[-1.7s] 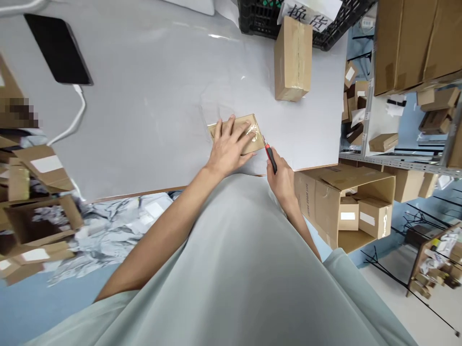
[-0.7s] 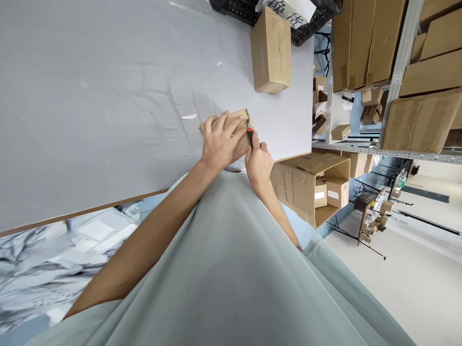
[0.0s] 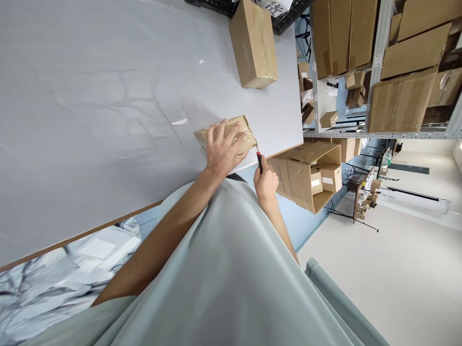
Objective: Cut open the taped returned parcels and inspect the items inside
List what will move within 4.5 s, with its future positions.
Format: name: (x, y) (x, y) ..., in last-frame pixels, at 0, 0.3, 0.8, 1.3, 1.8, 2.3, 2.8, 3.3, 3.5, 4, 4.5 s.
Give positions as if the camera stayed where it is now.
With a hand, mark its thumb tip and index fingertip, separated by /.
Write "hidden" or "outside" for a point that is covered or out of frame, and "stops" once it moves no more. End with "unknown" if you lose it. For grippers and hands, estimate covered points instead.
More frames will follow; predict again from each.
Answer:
small cardboard parcel: (230, 136) (227, 136) (186, 152) (217, 145) (217, 146) (217, 148) (218, 147) (216, 149) (216, 149) (218, 144) (239, 135)
red and black utility knife: (259, 161) (270, 162) (233, 137) (249, 136) (219, 155) (211, 157) (208, 156) (244, 143) (255, 139) (271, 142) (271, 141)
left hand: (251, 151)/(250, 134) (243, 154)/(240, 126) (172, 180)/(150, 151) (194, 171)/(189, 151) (194, 166)/(194, 167) (195, 168)/(187, 157) (195, 166)/(183, 140) (192, 166)/(179, 141) (192, 166)/(177, 141) (229, 163)/(218, 130) (239, 155)/(224, 112)
right hand: (260, 168)/(261, 154) (267, 166)/(268, 155) (228, 142)/(227, 144) (247, 141)/(244, 142) (223, 159)/(215, 154) (218, 161)/(216, 156) (219, 154)/(212, 153) unknown

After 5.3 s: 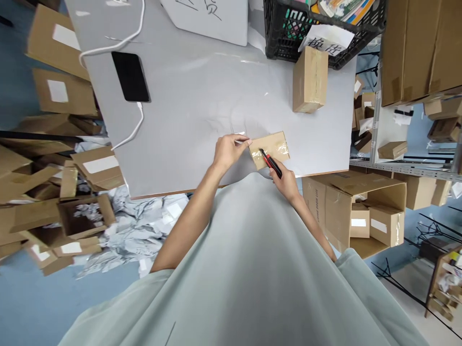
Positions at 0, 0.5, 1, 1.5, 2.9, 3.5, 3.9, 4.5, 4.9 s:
small cardboard parcel: (268, 151) (268, 151) (268, 150) (268, 149) (269, 150) (259, 152) (262, 155) (264, 160) (269, 165)
red and black utility knife: (272, 163) (264, 163) (263, 164) (257, 159) (284, 131) (273, 161) (277, 156) (270, 151) (280, 157)
left hand: (250, 142)/(250, 141) (251, 145)/(251, 141) (252, 143)/(252, 141) (251, 142)/(252, 141) (268, 172)/(259, 168) (253, 135)/(246, 128) (257, 134)/(259, 135) (259, 139)/(260, 143) (263, 145)/(264, 149)
right hand: (271, 169)/(269, 157) (265, 169)/(262, 155) (264, 170)/(261, 155) (260, 171)/(262, 157) (287, 138)/(284, 131) (275, 166)/(272, 163) (281, 161)/(276, 153) (282, 160)/(275, 149) (295, 163)/(288, 156)

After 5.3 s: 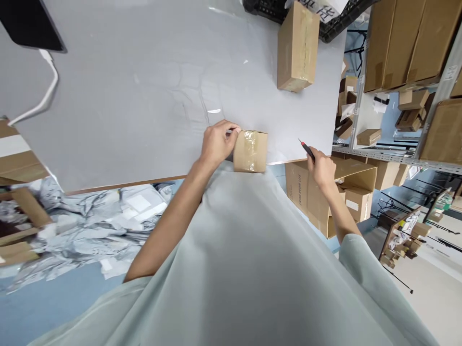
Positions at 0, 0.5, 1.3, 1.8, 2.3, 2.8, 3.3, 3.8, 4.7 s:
small cardboard parcel: (250, 151) (249, 152) (249, 145) (244, 147) (245, 149) (250, 152) (250, 154) (249, 151) (245, 140)
red and black utility knife: (308, 150) (270, 125) (260, 110) (268, 139) (265, 141) (267, 144) (268, 147) (290, 147) (276, 133)
left hand: (236, 129)/(241, 132) (241, 128)/(242, 131) (240, 121)/(241, 125) (246, 120)/(249, 124) (249, 120)/(251, 125) (257, 129)/(258, 133) (258, 131)/(259, 134) (253, 126)/(254, 126) (224, 137)/(222, 126)
right hand: (309, 155)/(308, 148) (259, 130)/(263, 133) (255, 122)/(261, 126) (269, 143)/(266, 135) (268, 149)/(266, 139) (274, 152)/(270, 151) (274, 158)/(272, 155) (285, 152)/(284, 149) (265, 135)/(268, 138)

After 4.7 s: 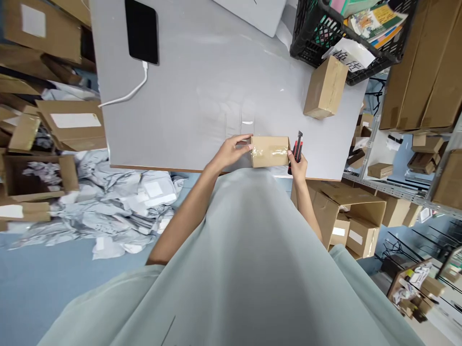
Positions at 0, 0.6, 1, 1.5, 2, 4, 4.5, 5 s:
small cardboard parcel: (270, 151) (269, 151) (268, 152) (269, 153) (269, 155) (263, 152) (232, 156) (253, 147)
red and black utility knife: (297, 150) (292, 146) (257, 149) (249, 152) (246, 167) (323, 147) (310, 151) (323, 155)
left hand: (255, 145)/(254, 136) (251, 143)/(256, 138) (252, 141)/(255, 140) (254, 141)/(255, 141) (254, 143)/(258, 144) (252, 153)/(241, 132) (206, 147)/(199, 132) (228, 137)/(231, 135)
right hand: (288, 150)/(289, 153) (289, 151)/(291, 155) (259, 164)/(260, 155) (256, 165)/(257, 155) (253, 175)/(257, 168) (299, 152)/(297, 152) (291, 157)/(292, 153) (278, 146)/(275, 146)

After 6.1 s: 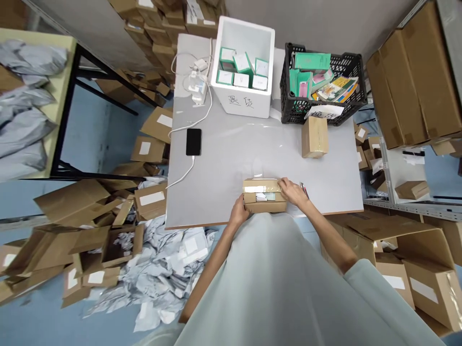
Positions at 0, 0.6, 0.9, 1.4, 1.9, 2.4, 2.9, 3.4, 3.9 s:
small cardboard parcel: (264, 195) (265, 186) (265, 188) (265, 192) (267, 189) (266, 196) (266, 192) (265, 191) (278, 201)
crumpled white paper wad: (260, 197) (260, 197) (260, 197) (260, 197) (259, 192) (258, 189) (258, 185) (250, 184) (250, 182)
left hand: (253, 210)/(249, 193) (250, 204)/(247, 189) (260, 200)/(259, 191) (244, 198)/(236, 191) (249, 187)/(253, 179) (252, 193)/(258, 187) (251, 186)/(255, 181) (251, 187)/(255, 180) (255, 180)/(255, 176)
right hand: (285, 190)/(278, 184) (284, 173)/(285, 169) (272, 189)/(280, 173) (295, 193)/(297, 185) (290, 190)/(284, 187) (282, 198)/(279, 188) (283, 193)/(279, 188) (280, 196)/(273, 182) (298, 204)/(290, 188)

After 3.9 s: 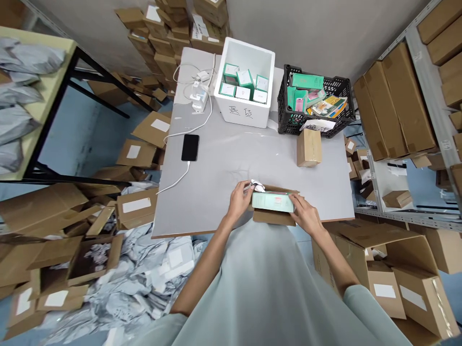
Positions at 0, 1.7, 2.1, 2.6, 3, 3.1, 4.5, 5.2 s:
small cardboard parcel: (274, 209) (274, 207) (274, 207) (277, 208) (243, 206) (232, 207) (184, 204) (184, 204)
mint green product box: (273, 202) (267, 169) (267, 169) (267, 169) (267, 169) (267, 169) (268, 171) (255, 194)
crumpled white paper wad: (257, 185) (265, 175) (283, 178) hidden hidden hidden hidden hidden
left hand: (253, 187)/(253, 183) (261, 179)/(264, 180) (266, 190)/(272, 183) (255, 206)/(251, 194) (214, 214)/(211, 203) (201, 219)/(197, 208) (258, 184)/(258, 168) (255, 211)/(254, 200)

